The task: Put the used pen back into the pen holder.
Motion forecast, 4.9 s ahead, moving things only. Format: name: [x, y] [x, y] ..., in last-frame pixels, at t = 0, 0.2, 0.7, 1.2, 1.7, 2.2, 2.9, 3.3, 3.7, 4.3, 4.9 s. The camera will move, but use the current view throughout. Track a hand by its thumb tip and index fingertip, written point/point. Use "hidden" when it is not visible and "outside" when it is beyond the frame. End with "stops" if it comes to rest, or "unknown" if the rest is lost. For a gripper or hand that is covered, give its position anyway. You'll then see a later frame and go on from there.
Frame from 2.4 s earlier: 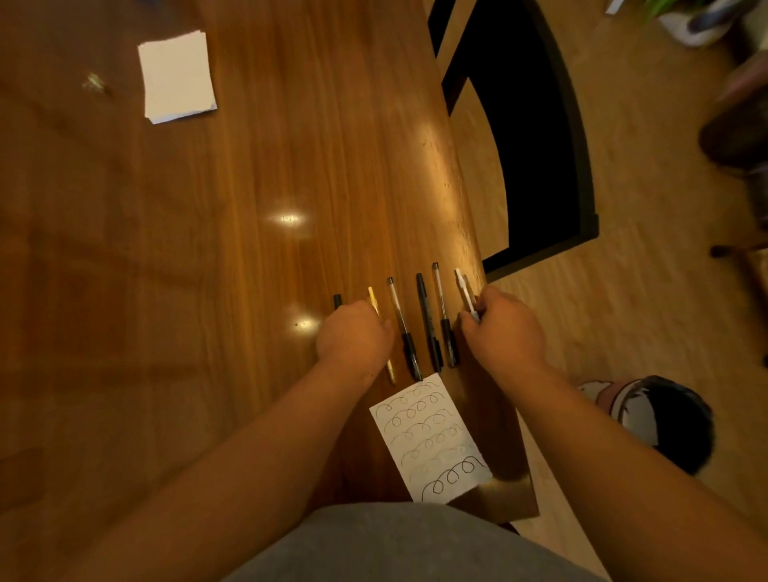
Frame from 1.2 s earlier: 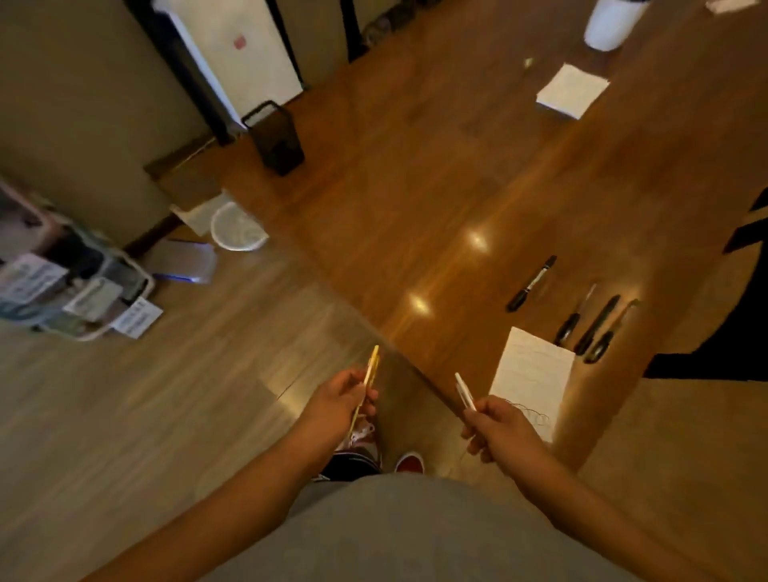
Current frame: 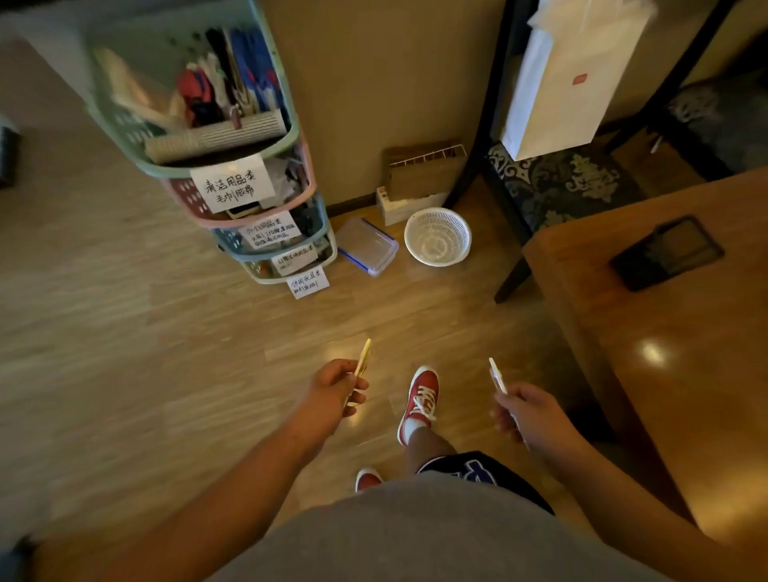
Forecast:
yellow pen: [356, 373] [383, 304] [407, 213] [569, 148] [726, 192] [721, 219] [708, 245] [700, 244] [696, 250] stops
white pen: [506, 400] [522, 346] [522, 216] [633, 186] outside [744, 244] [711, 257] [705, 258] [702, 260] [687, 259] [687, 259]
left hand: [350, 378]/[363, 372] [378, 305]/[391, 301] [405, 206]/[416, 205] [574, 141]/[580, 144] [755, 183]/outside outside [737, 244]/[744, 240] [730, 245]/[737, 242] [726, 247]/[735, 249] [721, 226]/[727, 230] [482, 210]/[478, 206]
right hand: [499, 396]/[493, 403] [517, 347]/[513, 354] [519, 211]/[515, 214] [636, 172]/[623, 173] outside [767, 234]/[758, 240] [730, 249]/[725, 258] [725, 249]/[723, 255] [723, 252]/[721, 264] [720, 268]/[732, 267] [521, 341]/[510, 339]

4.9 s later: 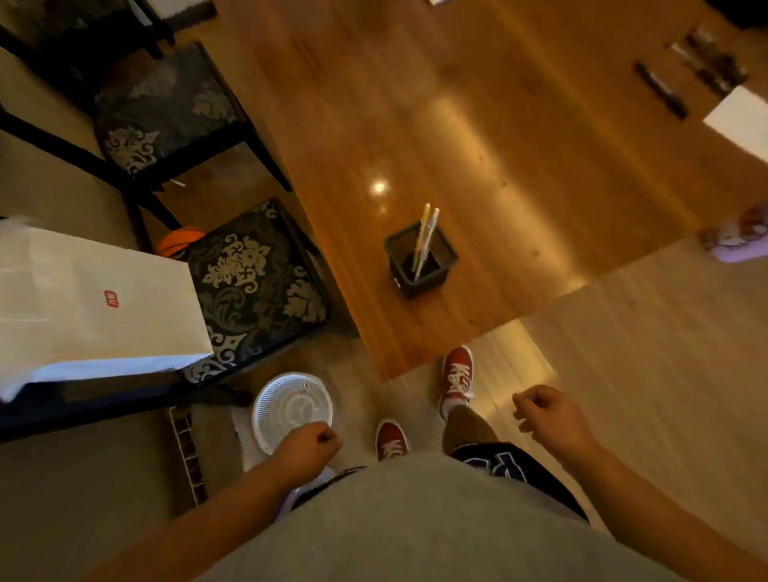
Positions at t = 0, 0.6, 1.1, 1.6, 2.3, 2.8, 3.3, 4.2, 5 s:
black marker with white label: [661, 89] [661, 89] [661, 89] [661, 89] [661, 89] [661, 89] [653, 93] [697, 130] outside
dark gray pen: [710, 61] [710, 61] [710, 61] [710, 61] [710, 61] [710, 61] [710, 59] outside outside
left hand: [338, 440]/[336, 450] [486, 459]/[483, 467] [598, 457]/[591, 465] [673, 329]/[668, 334] outside [741, 82]/[731, 91] [660, 74]/[649, 85] [706, 125]/[705, 118] outside
right hand: [516, 397]/[515, 408] outside outside outside outside outside [709, 42]/[713, 49] outside outside

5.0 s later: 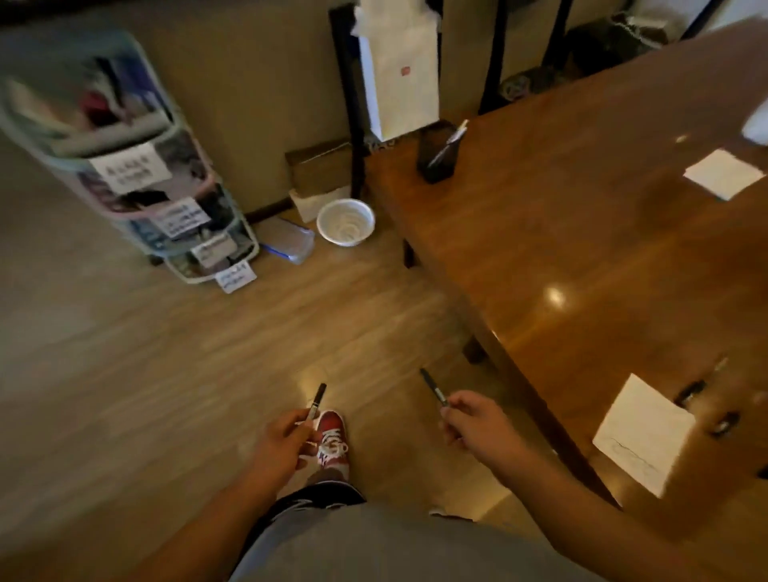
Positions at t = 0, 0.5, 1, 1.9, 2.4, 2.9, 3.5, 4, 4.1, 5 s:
black marker with white label: [310, 418] [191, 357] [253, 221] [331, 113] [417, 76] [438, 102] [429, 125] [426, 122] [426, 122] hidden
dark gray pen: [446, 403] [301, 295] [363, 248] [383, 112] [447, 89] [450, 118] [434, 134] [430, 133] [429, 133] hidden
left hand: [307, 425]/[320, 421] [186, 359]/[197, 357] [252, 218]/[262, 219] [330, 111]/[336, 115] [426, 75]/[425, 70] [440, 107]/[442, 98] [431, 125]/[440, 126] [426, 123]/[433, 126] [425, 123]/[433, 125] [354, 160]/[352, 163]
right hand: [446, 413]/[443, 420] [297, 298]/[291, 302] [362, 253]/[359, 259] [380, 110]/[373, 114] [447, 84]/[444, 86] [445, 117]/[447, 111] [434, 127]/[436, 136] [427, 127]/[430, 136] [426, 126]/[430, 134] [391, 220]/[385, 216]

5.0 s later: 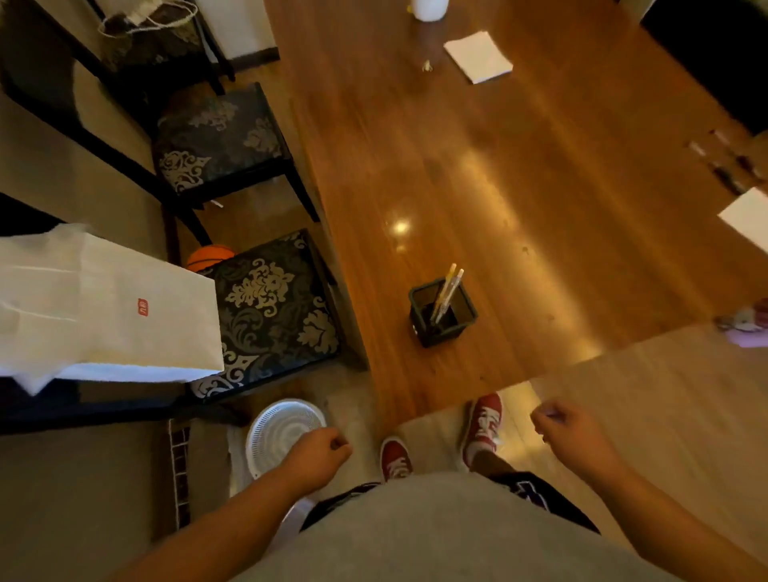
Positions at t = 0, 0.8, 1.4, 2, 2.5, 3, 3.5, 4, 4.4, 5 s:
clear pen with black cap: [716, 168] [716, 168] [716, 168] [716, 168] [716, 168] [716, 168] [711, 167] [734, 173] outside outside
clear pen with black cap: [738, 155] [738, 155] [738, 155] [738, 155] [738, 155] [738, 155] [736, 151] outside outside outside
left hand: [350, 445]/[349, 448] [564, 527]/[563, 538] [629, 494]/[618, 499] outside outside outside [720, 154]/[708, 166] [735, 163]/[735, 163] outside outside
right hand: [532, 414]/[530, 421] outside outside outside outside outside [734, 150]/[737, 155] outside outside outside

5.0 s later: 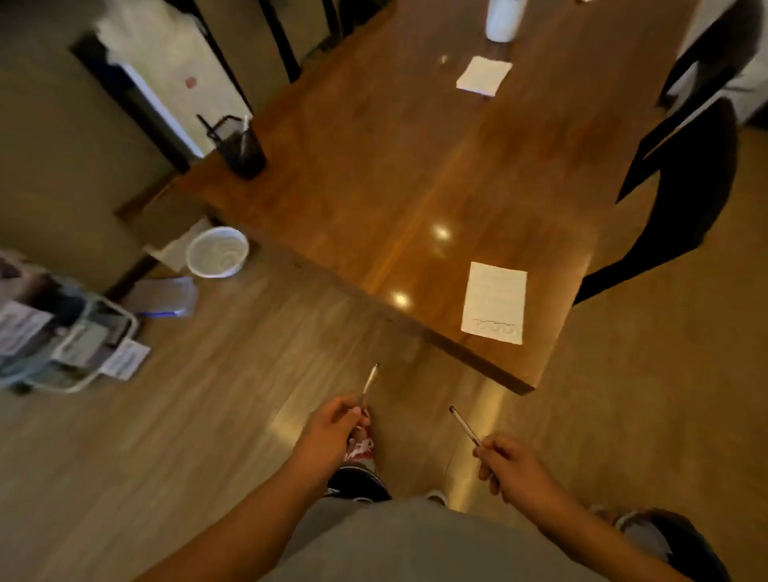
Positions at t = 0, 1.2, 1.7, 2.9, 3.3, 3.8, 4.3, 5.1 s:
clear pen with black cap: [362, 400] [78, 326] [61, 256] [199, 71] [217, 75] [224, 93] [225, 100] [228, 114]
clear pen with black cap: [476, 442] [215, 300] [171, 209] [204, 61] [225, 70] [225, 87] [229, 96] [227, 111]
left hand: [357, 413]/[369, 412] [72, 335]/[83, 328] [54, 261]/[64, 257] [201, 74]/[201, 64] [223, 71]/[221, 68] [230, 83]/[228, 89] [230, 94]/[227, 97] [230, 110]/[230, 111]
right hand: [478, 445]/[474, 460] [217, 306]/[218, 316] [174, 214]/[172, 218] [206, 60]/[201, 64] [226, 70]/[223, 70] [229, 80]/[227, 83] [233, 88]/[235, 86] [230, 102]/[230, 98]

